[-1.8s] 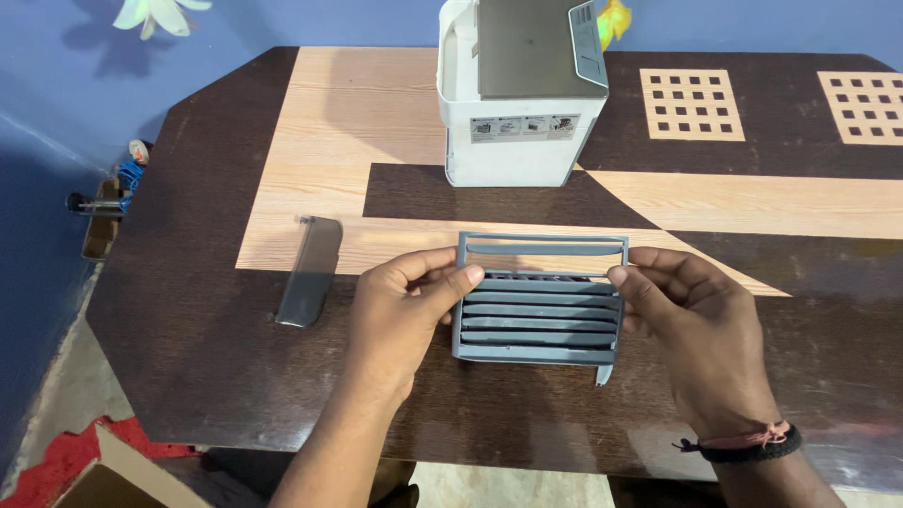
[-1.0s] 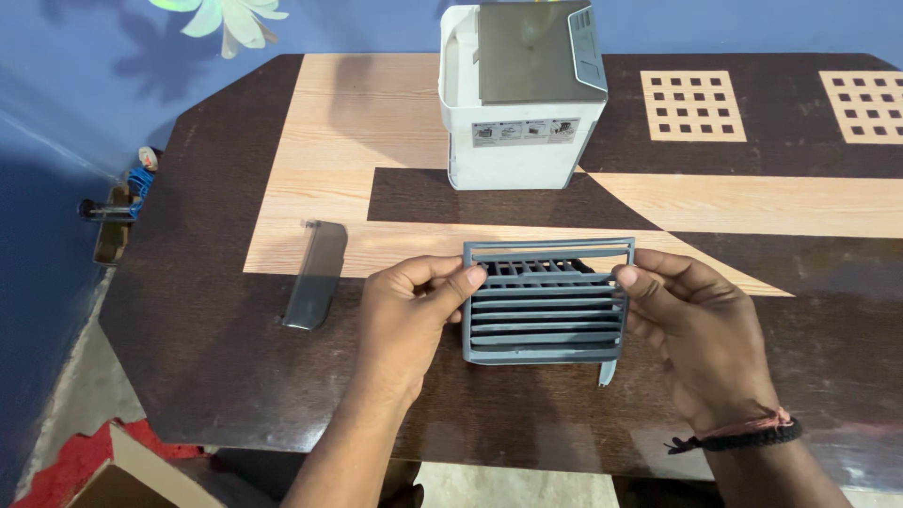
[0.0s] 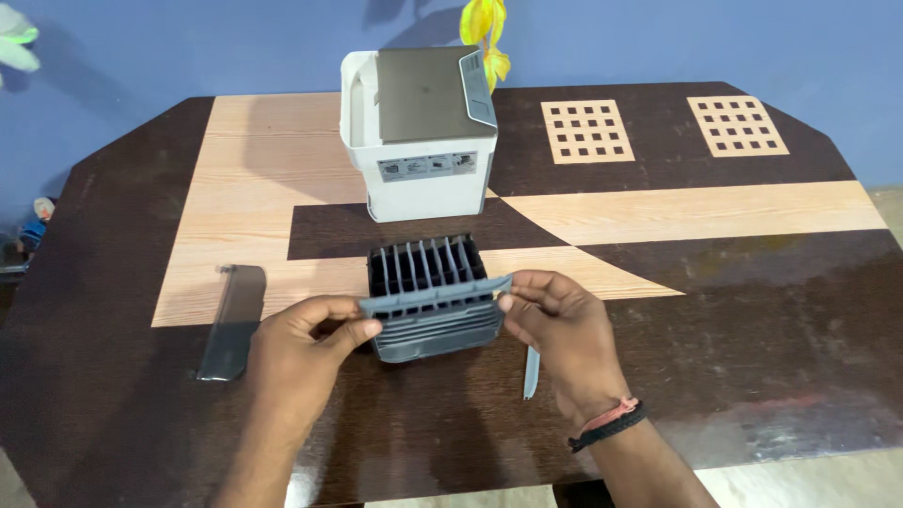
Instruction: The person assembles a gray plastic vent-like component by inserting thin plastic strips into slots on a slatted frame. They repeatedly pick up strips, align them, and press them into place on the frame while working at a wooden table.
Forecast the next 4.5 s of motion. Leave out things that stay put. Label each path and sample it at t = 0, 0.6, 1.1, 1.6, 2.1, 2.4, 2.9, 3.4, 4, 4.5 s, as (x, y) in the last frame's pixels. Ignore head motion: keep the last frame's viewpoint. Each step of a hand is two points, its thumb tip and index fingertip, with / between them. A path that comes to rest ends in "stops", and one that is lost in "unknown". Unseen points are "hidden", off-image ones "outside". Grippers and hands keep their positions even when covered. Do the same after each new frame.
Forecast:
thin gray plastic strip: (532, 361) (532, 361) (511, 339) (564, 285) (428, 300) (477, 274) (453, 317) (421, 333) (418, 348) (398, 322)
left hand: (378, 327)/(364, 319) (376, 332)/(363, 305) (412, 317)/(404, 298) (420, 318)/(417, 302) (400, 295)/(392, 263) (388, 300)/(395, 279) (419, 320)/(416, 291) (393, 325)/(387, 311) (394, 347)/(399, 331) (368, 331)/(361, 284)
right hand: (506, 302)/(509, 286) (574, 310)/(573, 283) (508, 365)/(513, 340) (564, 279)/(552, 261) (455, 327)/(450, 286) (540, 275)/(533, 260) (475, 340)/(477, 316) (438, 362)/(432, 329) (440, 346)/(425, 349) (447, 345)/(430, 337)

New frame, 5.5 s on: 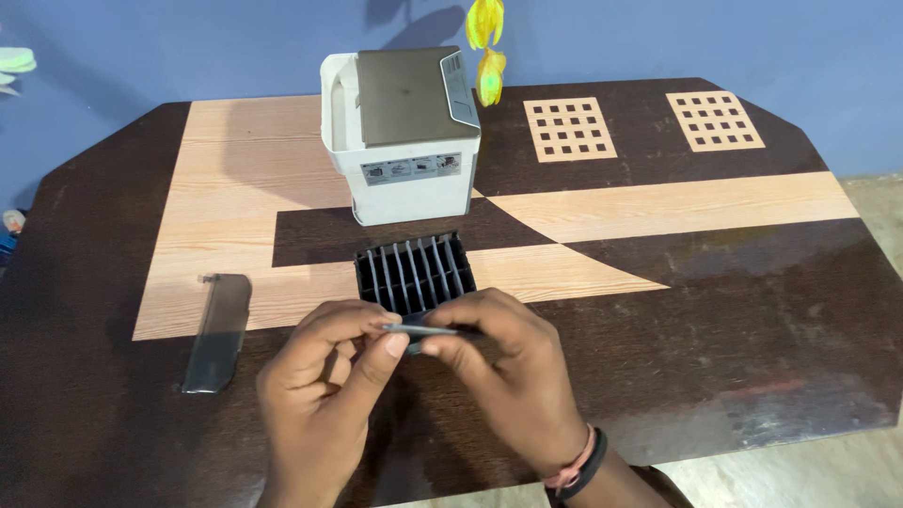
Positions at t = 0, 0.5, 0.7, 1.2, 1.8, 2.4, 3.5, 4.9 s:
gray slatted vent frame with black filter cartridge: (416, 288) (416, 288) (416, 288) (416, 288) (416, 288) (416, 288) (416, 288) (423, 311)
thin gray plastic strip: (427, 330) (431, 319) (430, 321) (500, 293) (453, 325) (412, 312) (438, 320) (345, 286)
left hand: (391, 345)/(387, 324) (409, 335)/(404, 302) (412, 338)/(404, 298) (450, 348)/(423, 292) (413, 332)/(414, 300) (388, 316)/(394, 306) (436, 340)/(435, 315) (346, 304)/(354, 265)
right hand: (432, 351)/(436, 328) (448, 342)/(439, 327) (448, 343)/(434, 333) (506, 294)/(489, 292) (472, 321)/(467, 329) (463, 325)/(454, 303) (456, 322)/(447, 298) (486, 316)/(483, 293)

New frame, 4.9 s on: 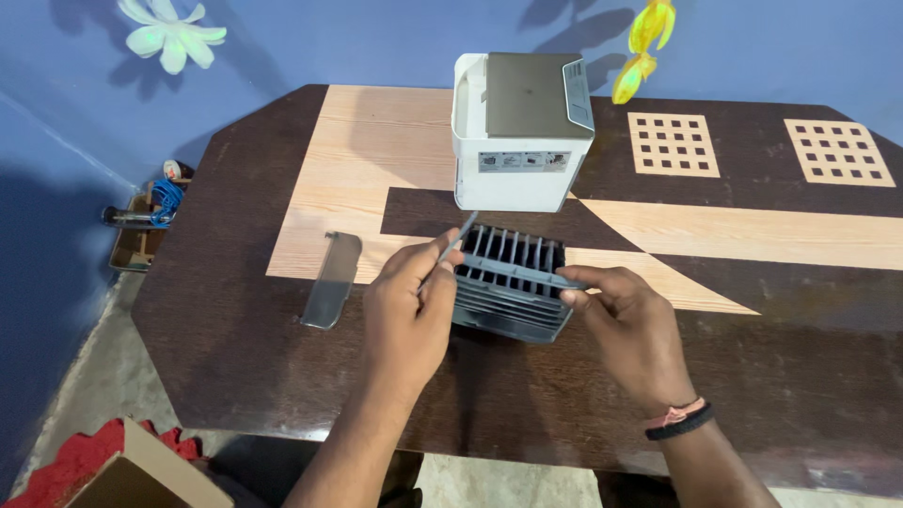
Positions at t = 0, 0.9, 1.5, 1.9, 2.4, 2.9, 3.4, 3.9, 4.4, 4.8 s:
gray slatted vent frame with black filter cartridge: (512, 284) (544, 310) (544, 329) (540, 317) (531, 306) (544, 306) (544, 306) (544, 306) (532, 311) (543, 309)
thin gray plastic strip: (447, 251) (501, 257) (489, 254) (483, 252) (466, 250) (475, 242) (549, 264) (555, 262) (626, 271) (638, 254)
left hand: (447, 266)/(456, 234) (487, 276)/(493, 239) (483, 269)/(486, 244) (482, 264)/(479, 245) (464, 260)/(461, 238) (474, 258)/(471, 228) (533, 283)/(548, 243) (539, 272)/(532, 252) (490, 248)/(483, 238) (469, 289)/(481, 286)
right hand: (567, 299)/(565, 279) (611, 276)/(591, 268) (608, 275)/(584, 271) (622, 265)/(597, 251) (602, 285)/(587, 271) (610, 277)/(604, 255) (576, 271)/(575, 263) (587, 269)/(579, 261) (632, 263)/(620, 256) (645, 249)/(634, 232)

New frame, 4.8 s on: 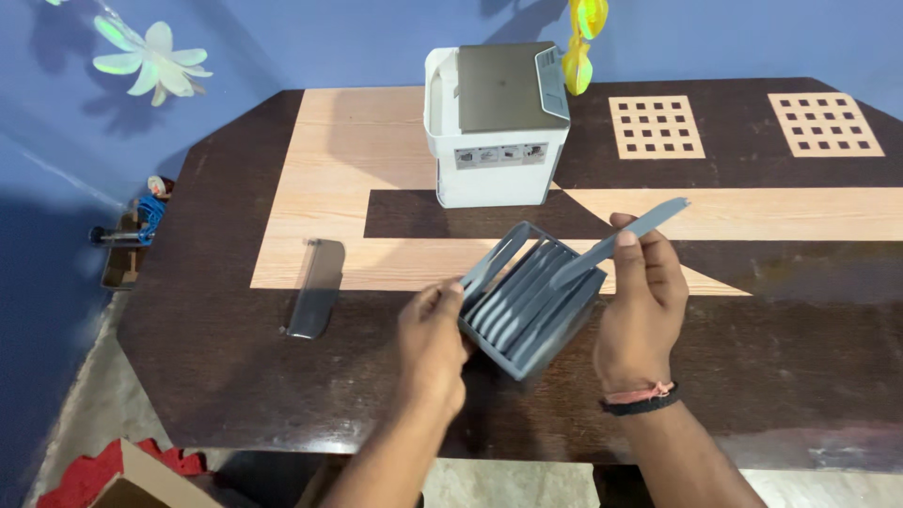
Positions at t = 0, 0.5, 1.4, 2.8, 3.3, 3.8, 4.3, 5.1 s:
gray slatted vent frame with black filter cartridge: (531, 301) (549, 272) (539, 294) (500, 298) (466, 303) (499, 317) stops
thin gray plastic strip: (621, 240) (585, 257) (582, 249) (569, 271) (546, 267) (532, 272) (533, 275) (544, 272)
left hand: (455, 285)/(467, 281) (488, 283)/(500, 270) (480, 263)/(495, 253) (440, 255)/(465, 253) (402, 250)/(428, 247) (438, 266)/(462, 255) stops
right hand: (627, 235)/(616, 218) (588, 254)/(605, 213) (598, 255)/(592, 228) (575, 286)/(580, 259) (551, 286)/(550, 268) (549, 284)/(558, 259) (550, 287)/(554, 272) (565, 280)/(577, 276)

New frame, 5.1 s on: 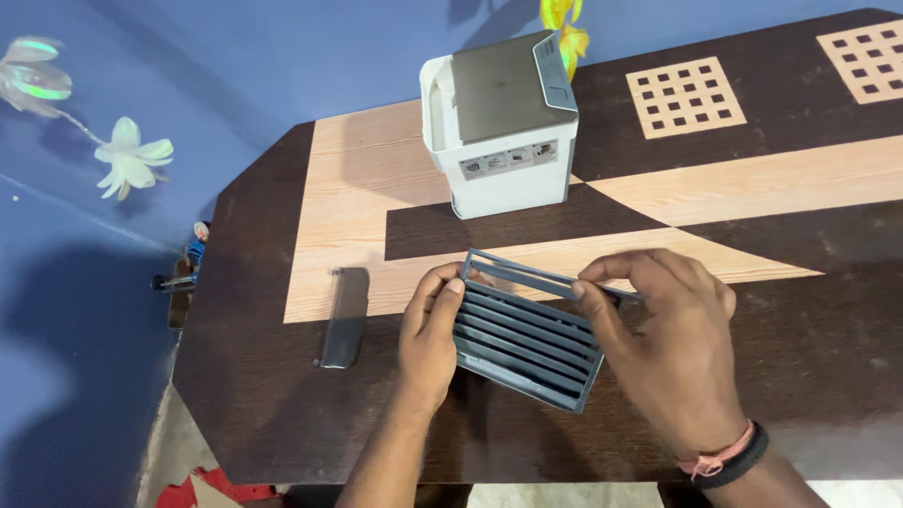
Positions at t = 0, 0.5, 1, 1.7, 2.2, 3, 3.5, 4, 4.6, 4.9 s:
gray slatted vent frame with black filter cartridge: (528, 332) (528, 333) (527, 331) (527, 331) (527, 331) (521, 332) (508, 331) (509, 333) (520, 328) (526, 325)
thin gray plastic strip: (552, 285) (547, 290) (546, 290) (542, 299) (541, 298) (541, 295) (540, 293) (533, 299) (535, 297) (538, 292)
left hand: (456, 284)/(474, 271) (460, 286)/(484, 286) (460, 286)/(484, 284) (460, 286)/(473, 270) (460, 285)/(470, 279) (455, 287)/(469, 281) (440, 281)/(455, 274) (443, 284)/(460, 276) (454, 284)/(471, 279) (459, 280)/(479, 277)
right hand: (575, 292)/(590, 285) (562, 305)/(565, 287) (560, 307)/(563, 292) (554, 311)/(554, 302) (551, 310)/(551, 300) (553, 307)/(555, 295) (551, 308)/(554, 298) (541, 311)/(544, 304) (545, 308)/(548, 299) (560, 301)/(555, 291)

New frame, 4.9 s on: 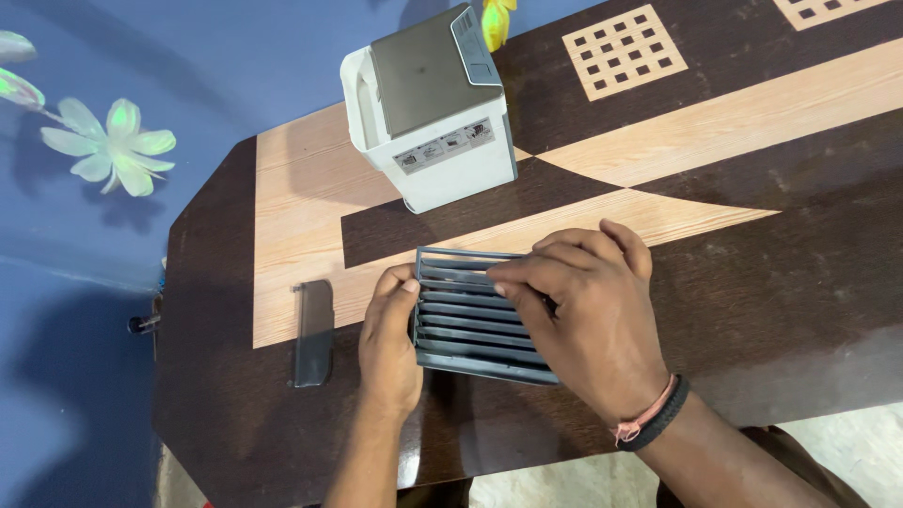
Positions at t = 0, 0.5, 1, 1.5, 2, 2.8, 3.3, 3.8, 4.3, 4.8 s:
left hand: (410, 280)/(433, 273) (439, 277)/(456, 288) (441, 281)/(463, 296) (433, 278)/(458, 291) (430, 277)/(458, 288) (425, 280)/(448, 287) (440, 284)/(457, 289) stops
right hand: (510, 288)/(504, 279) (513, 291)/(502, 279) (500, 287)/(493, 276) (612, 218)/(603, 189) (571, 245)/(546, 228) (561, 242)/(540, 216) (560, 243)/(539, 217) (571, 238)/(532, 225) (557, 242)/(537, 221) (553, 245)/(540, 222)

